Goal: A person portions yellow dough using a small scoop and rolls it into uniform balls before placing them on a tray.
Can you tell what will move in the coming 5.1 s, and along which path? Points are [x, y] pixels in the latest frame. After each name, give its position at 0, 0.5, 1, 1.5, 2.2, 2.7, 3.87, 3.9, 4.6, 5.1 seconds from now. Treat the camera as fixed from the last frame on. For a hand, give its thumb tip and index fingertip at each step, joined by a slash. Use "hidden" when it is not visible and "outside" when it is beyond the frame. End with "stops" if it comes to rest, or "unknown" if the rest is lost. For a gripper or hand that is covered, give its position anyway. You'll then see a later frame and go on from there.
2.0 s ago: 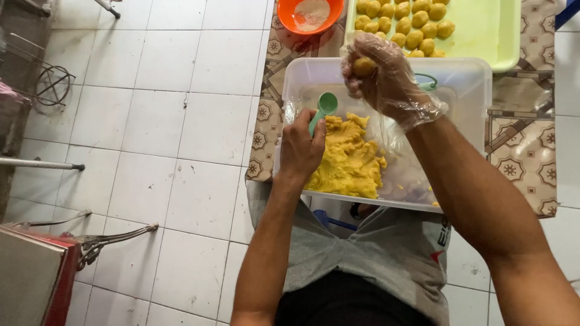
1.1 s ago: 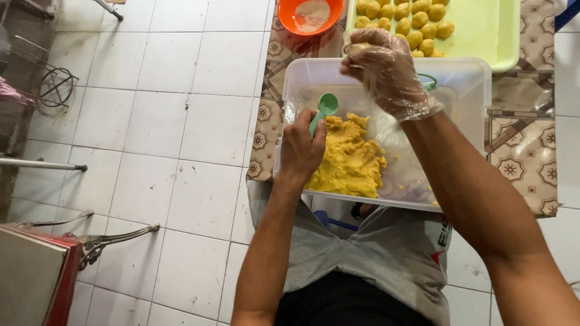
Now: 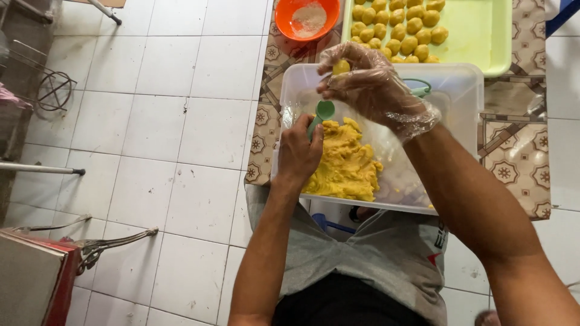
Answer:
yellow dough ball: [341, 68] [354, 60] [371, 74] hidden hidden hidden [355, 112] [346, 109] [349, 108] [347, 97]
left hand: [320, 126]/[317, 130] [323, 130]/[318, 131] [325, 127]/[313, 113] [345, 238]/[350, 245] [314, 188]/[321, 179] [296, 210]/[304, 205] [361, 217]/[366, 222] [365, 221]/[367, 225] [345, 167]/[336, 165] [345, 162]/[338, 168]
right hand: [335, 83]/[332, 66] [338, 72]/[344, 55] [357, 36]/[367, 67] [351, 64]/[349, 75] [332, 91]/[334, 88] [333, 106]/[334, 98] [348, 67]/[344, 102] [342, 71]/[336, 100] [337, 80]/[331, 96] [324, 89]/[320, 89]

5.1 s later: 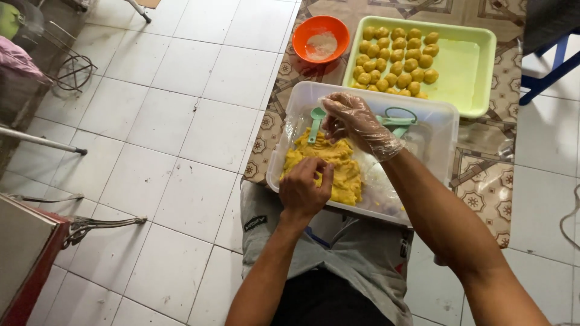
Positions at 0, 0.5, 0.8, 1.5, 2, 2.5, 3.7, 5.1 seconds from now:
yellow dough ball: [342, 111] [341, 100] [347, 105] [359, 114] [343, 98] hidden [361, 162] hidden
right hand: [322, 100]/[320, 101] [325, 99]/[327, 94] [330, 97]/[330, 99] [372, 72]/[353, 112] [340, 97]/[333, 92] [355, 88]/[361, 123] [358, 172]/[364, 148] [387, 156]/[377, 188]

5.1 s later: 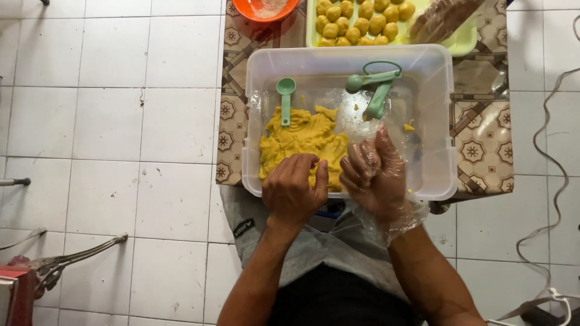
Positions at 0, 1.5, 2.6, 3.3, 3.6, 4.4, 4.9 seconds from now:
yellow dough ball: hidden [361, 150] [357, 135] [363, 142] [353, 140] [363, 145] [369, 148]
right hand: [383, 129]/[378, 170] [379, 131]/[363, 138] [357, 145]/[359, 115] [373, 133]/[352, 136] [388, 130]/[359, 114] [391, 127]/[381, 155] [384, 131]/[375, 130]

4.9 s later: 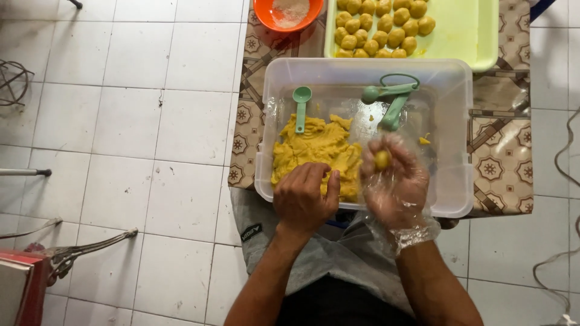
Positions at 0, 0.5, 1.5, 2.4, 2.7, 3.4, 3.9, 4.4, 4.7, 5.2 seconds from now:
yellow dough ball: [382, 159] [376, 148] [363, 145] [364, 161] [366, 167] [379, 167] [387, 162] [366, 162] [366, 156] [365, 147]
right hand: [399, 143]/[389, 141] [391, 142]/[365, 140] [365, 164]/[363, 128] [373, 150]/[362, 145] [371, 152]/[364, 146] [392, 142]/[386, 167] [405, 144]/[371, 165] [383, 156]/[368, 149] [410, 143]/[395, 187] [368, 157]/[362, 127]

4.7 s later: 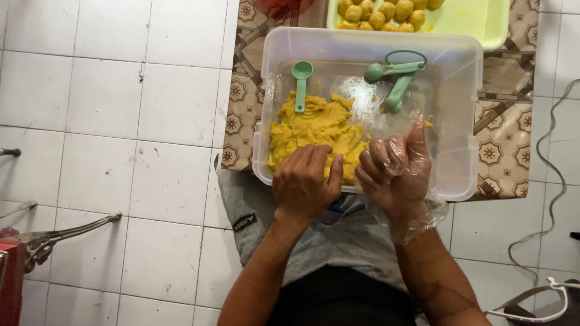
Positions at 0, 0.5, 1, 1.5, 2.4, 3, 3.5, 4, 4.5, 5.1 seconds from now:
yellow dough ball: [373, 139] [372, 129] [377, 126] [380, 131] [376, 160] [376, 141] [376, 124] [370, 122] [369, 121] [369, 133]
right hand: [420, 125]/[403, 171] [375, 140]/[369, 107] [379, 134]/[377, 111] [396, 128]/[382, 109] [387, 119]/[383, 151] [391, 120]/[387, 161] [382, 122]/[370, 110] [367, 134]/[373, 108] [368, 128]/[370, 103] [387, 125]/[357, 119]

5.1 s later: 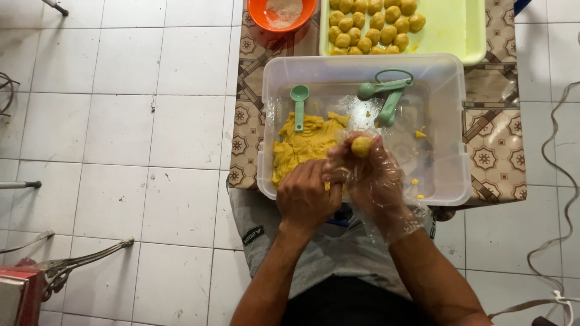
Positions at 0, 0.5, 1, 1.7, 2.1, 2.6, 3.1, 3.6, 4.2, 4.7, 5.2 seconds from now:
yellow dough ball: [362, 146] [365, 165] [354, 148] [397, 158] [361, 168] [359, 139] [380, 138] [368, 153] [408, 155] [383, 146] hidden
right hand: [377, 137]/[350, 134] [388, 129]/[370, 159] [382, 136]/[360, 125] [431, 121]/[398, 138] [380, 133]/[353, 137] [377, 133]/[356, 121] [381, 143]/[378, 125] [397, 136]/[378, 132] [429, 130]/[415, 134] [413, 130]/[392, 124] [404, 128]/[401, 161]

